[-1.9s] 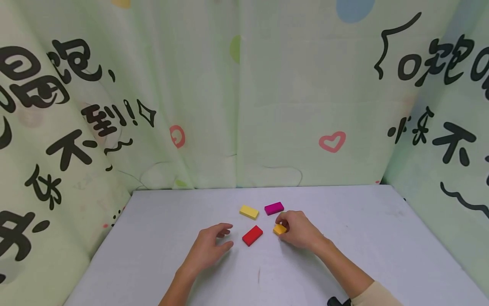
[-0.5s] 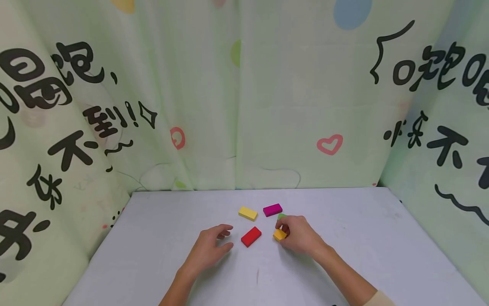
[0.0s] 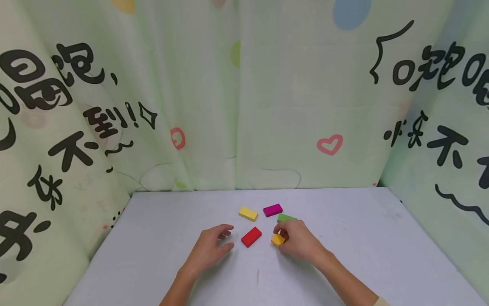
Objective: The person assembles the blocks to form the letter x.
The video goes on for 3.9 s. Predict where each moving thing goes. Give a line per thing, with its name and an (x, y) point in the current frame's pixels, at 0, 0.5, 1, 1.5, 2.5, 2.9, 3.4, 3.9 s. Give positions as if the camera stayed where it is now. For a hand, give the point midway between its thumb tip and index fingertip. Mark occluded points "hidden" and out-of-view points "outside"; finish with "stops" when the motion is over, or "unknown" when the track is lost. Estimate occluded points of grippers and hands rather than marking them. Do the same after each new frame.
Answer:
small orange square block: (278, 240) (274, 245) (269, 251) (268, 256) (265, 260) stops
right hand: (281, 240) (278, 245) (273, 251) (271, 255) (269, 259) stops

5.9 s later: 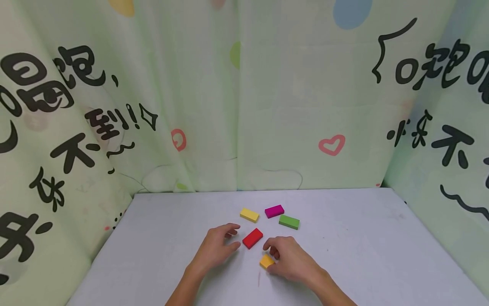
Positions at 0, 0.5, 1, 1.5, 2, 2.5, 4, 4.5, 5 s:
left hand: (247, 234) (247, 234) (247, 235) (248, 235) (252, 236) (256, 235) stops
right hand: (271, 258) (275, 258) (278, 267) (281, 277) stops

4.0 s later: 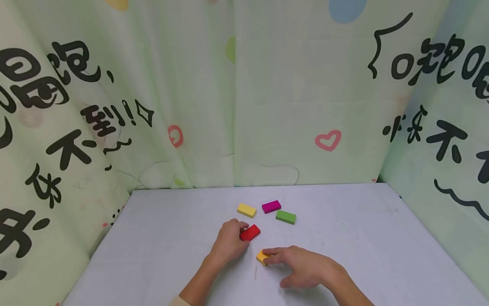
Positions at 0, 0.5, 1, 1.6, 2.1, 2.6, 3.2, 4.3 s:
red rectangular block: (250, 233) (249, 234) (248, 233) (244, 239) (243, 245) (242, 253) (242, 258) (243, 265)
left hand: (256, 234) (255, 234) (254, 233) (251, 239) (249, 245) (247, 252) (246, 259) (249, 265)

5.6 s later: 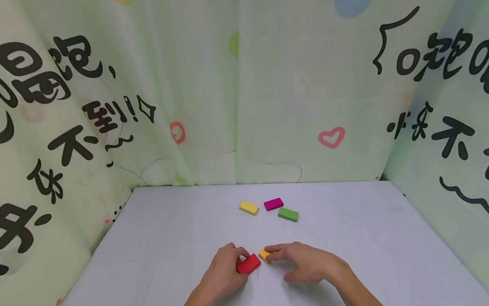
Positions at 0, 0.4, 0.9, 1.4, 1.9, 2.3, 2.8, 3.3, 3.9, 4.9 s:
left hand: (255, 265) (258, 266) (262, 267) stops

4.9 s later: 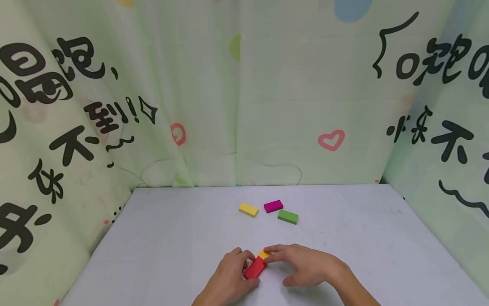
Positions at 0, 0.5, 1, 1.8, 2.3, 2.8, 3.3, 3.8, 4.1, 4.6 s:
left hand: (265, 270) (262, 261) (263, 259) (265, 265) stops
right hand: (280, 272) (279, 270) (282, 266) (291, 255) (292, 255) (296, 248) (299, 239) (301, 221) (298, 219) (299, 217)

